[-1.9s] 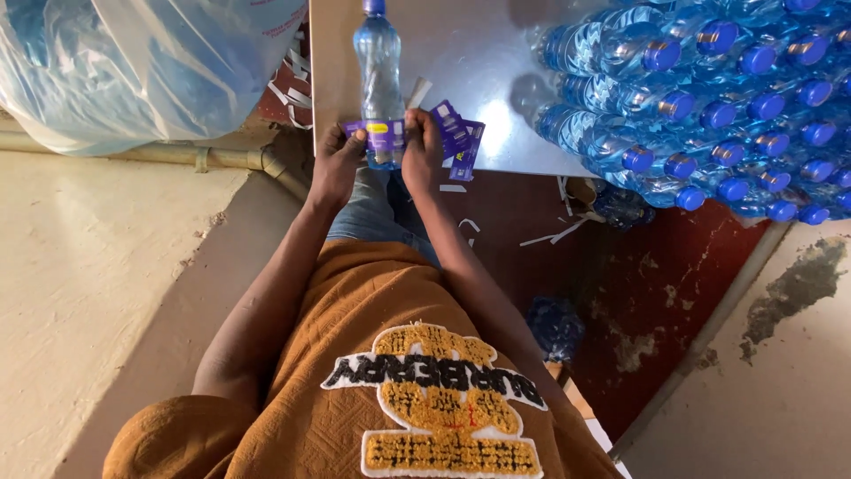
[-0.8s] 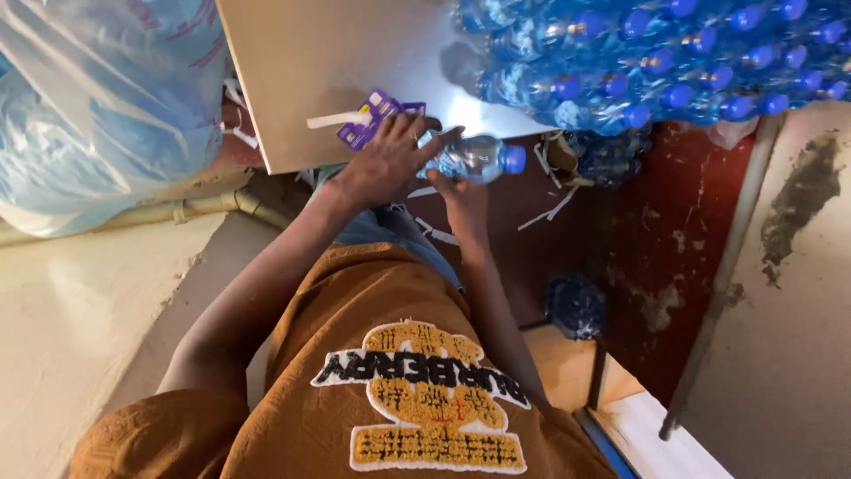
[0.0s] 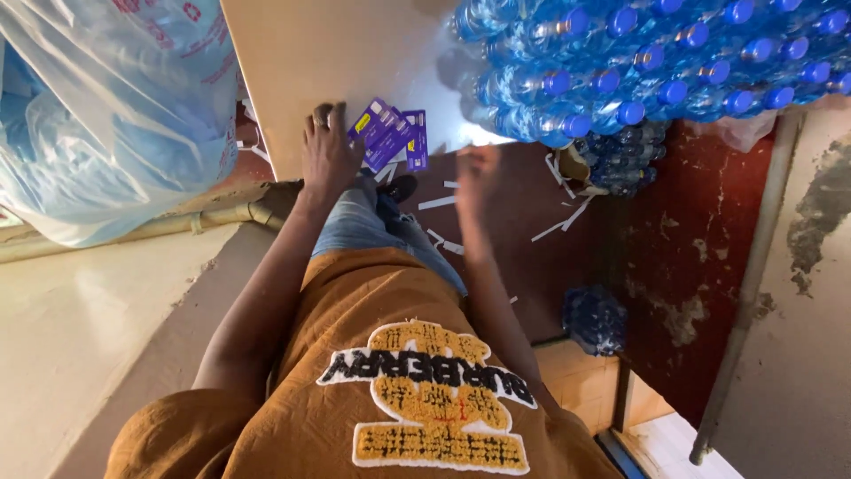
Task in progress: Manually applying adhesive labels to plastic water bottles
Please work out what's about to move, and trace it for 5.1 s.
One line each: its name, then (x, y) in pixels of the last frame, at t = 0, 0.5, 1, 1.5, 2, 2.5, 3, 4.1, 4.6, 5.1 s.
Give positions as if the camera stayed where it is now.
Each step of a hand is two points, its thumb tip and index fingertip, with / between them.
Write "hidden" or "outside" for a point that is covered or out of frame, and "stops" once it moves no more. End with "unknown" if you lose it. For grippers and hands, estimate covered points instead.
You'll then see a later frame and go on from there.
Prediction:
purple adhesive label: hidden (418, 138) (445, 154) (413, 142) (392, 131) (436, 145) (480, 164) (500, 180) (489, 138) (440, 146)
pile of purple labels: (388, 136) (391, 130) (379, 119) stops
left hand: (359, 140)/(346, 101) (391, 171)/(378, 128) (444, 126)/(457, 124) (414, 123)/(404, 142) (389, 106)/(373, 118) (434, 132)/(440, 123) (500, 175)/(498, 149) (489, 172)/(497, 168) (472, 172)/(469, 123) unknown
right hand: (466, 141)/(479, 139) (420, 155)/(439, 154) (449, 170)/(446, 163) (432, 150)/(427, 149) (409, 142)/(415, 137) (437, 163)/(438, 159) (486, 161)/(479, 159) (524, 202)/(519, 199) (490, 161)/(494, 159) (462, 149)/(465, 146)

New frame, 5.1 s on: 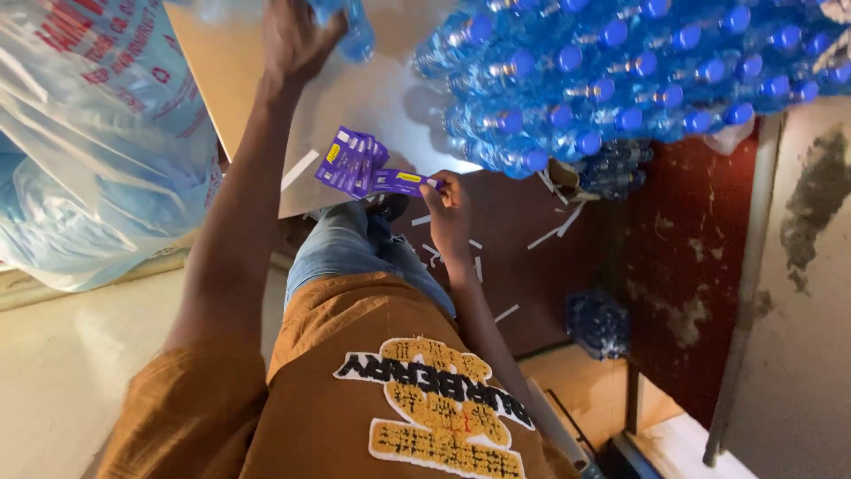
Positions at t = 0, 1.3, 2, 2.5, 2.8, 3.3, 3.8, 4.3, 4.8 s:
blue-capped water bottle: hidden (297, 49) (301, 65) (313, 50) (337, 23) outside outside outside hidden
purple adhesive label: (404, 182) (317, 105) (320, 112) (342, 85) (372, 91) hidden hidden hidden hidden
purple adhesive label: hidden hidden hidden hidden hidden hidden hidden (344, 109) (399, 132)
right hand: (425, 184)/(429, 179) (327, 90)/(335, 93) (335, 78)/(337, 87) (337, 101)/(325, 121) (351, 148)/(351, 156) (381, 116)/(383, 106) (333, 145)/(334, 134) (359, 130)/(342, 126) (417, 128)/(415, 118)

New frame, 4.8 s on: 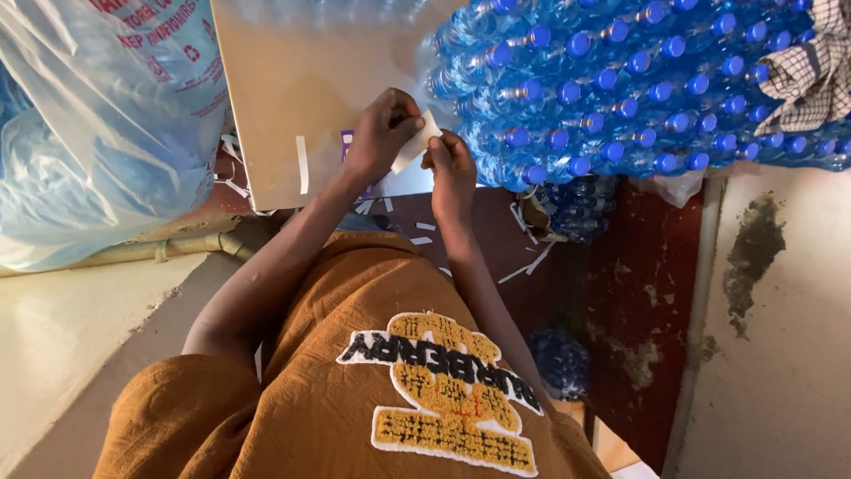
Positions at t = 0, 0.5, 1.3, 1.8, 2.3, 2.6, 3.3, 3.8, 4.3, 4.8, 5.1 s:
purple adhesive label: (416, 141) (455, 160) (477, 210) (489, 209) (491, 214) (499, 215) (506, 215) (507, 217) (510, 194) (527, 239) (529, 237)
left hand: (423, 120)/(417, 112) (466, 172)/(461, 156) (493, 190)/(494, 179) (515, 223)/(514, 202) (505, 193)/(495, 182) (531, 226)/(523, 200) (522, 206)/(520, 201) (520, 208)/(514, 200) (500, 200)/(495, 200) (532, 241)/(530, 217) (541, 244)/(543, 235)
right hand: (433, 140)/(431, 132) (463, 166)/(456, 166) (493, 197)/(488, 205) (506, 203)/(496, 213) (501, 216)/(495, 216) (515, 206)/(505, 215) (510, 206)/(507, 211) (515, 211)/(508, 214) (522, 212)/(516, 212) (542, 249)/(540, 248) (552, 252)/(551, 238)

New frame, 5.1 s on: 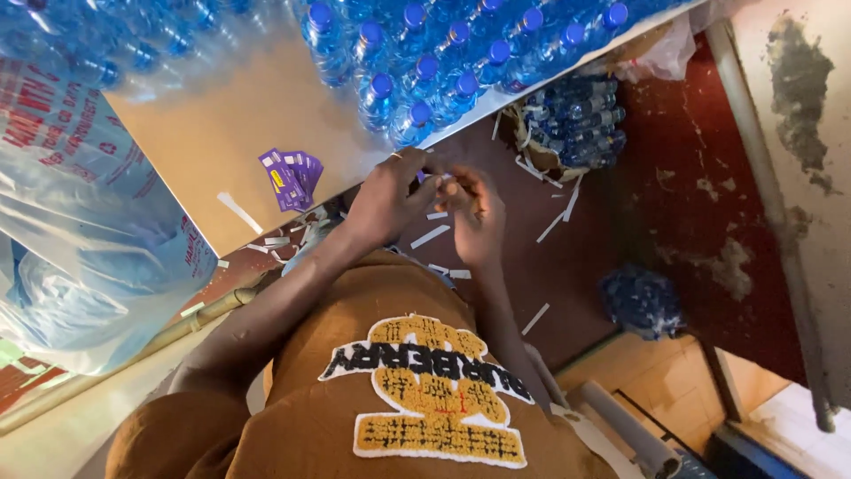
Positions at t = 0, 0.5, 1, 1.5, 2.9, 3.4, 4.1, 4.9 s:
blue-capped water bottle: hidden hidden hidden hidden (201, 97) (214, 121) (214, 121) (206, 125)
purple adhesive label: (424, 177) (412, 170) (400, 173) (354, 142) (269, 166) (213, 146) (225, 152) (218, 157)
white backing paper strip: hidden (440, 170) (443, 183) (445, 194) hidden hidden hidden hidden
left hand: (440, 179)/(442, 169) (380, 158)/(388, 151) (373, 164)/(379, 159) (316, 143)/(321, 137) (213, 101)/(186, 103) (167, 132)/(191, 145) (214, 152)/(217, 162) (201, 153)/(211, 157)
right hand: (449, 182)/(452, 169) (469, 175)/(454, 175) (424, 189)/(429, 160) (469, 206)/(471, 197) (284, 156)/(294, 144) (220, 133)/(231, 132) (229, 139)/(245, 128) (222, 124)/(242, 136)

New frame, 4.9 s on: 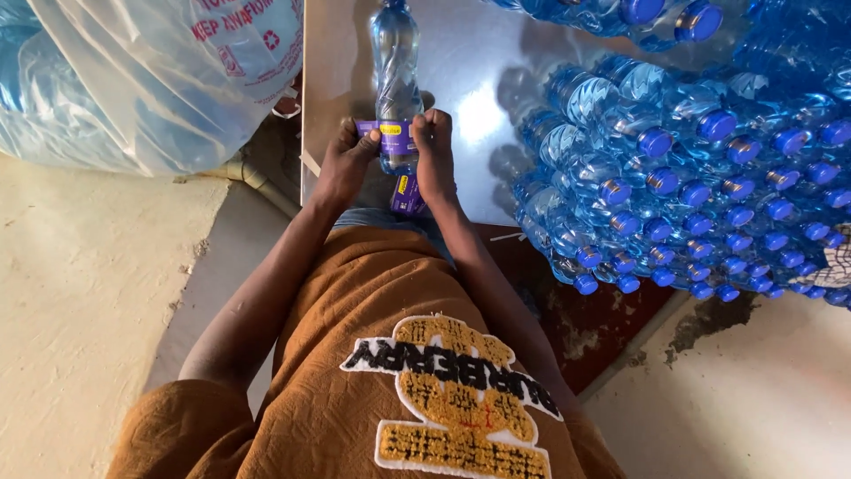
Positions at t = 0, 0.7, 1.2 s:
blue-capped water bottle: (396, 82) (445, 100) (564, 143)
purple adhesive label: (390, 136) (458, 159) hidden
left hand: (382, 129)/(380, 125) (453, 150)/(442, 103) (514, 185)/(547, 156)
right hand: (422, 114)/(420, 117) (449, 177)/(444, 171) (436, 193)/(455, 181)

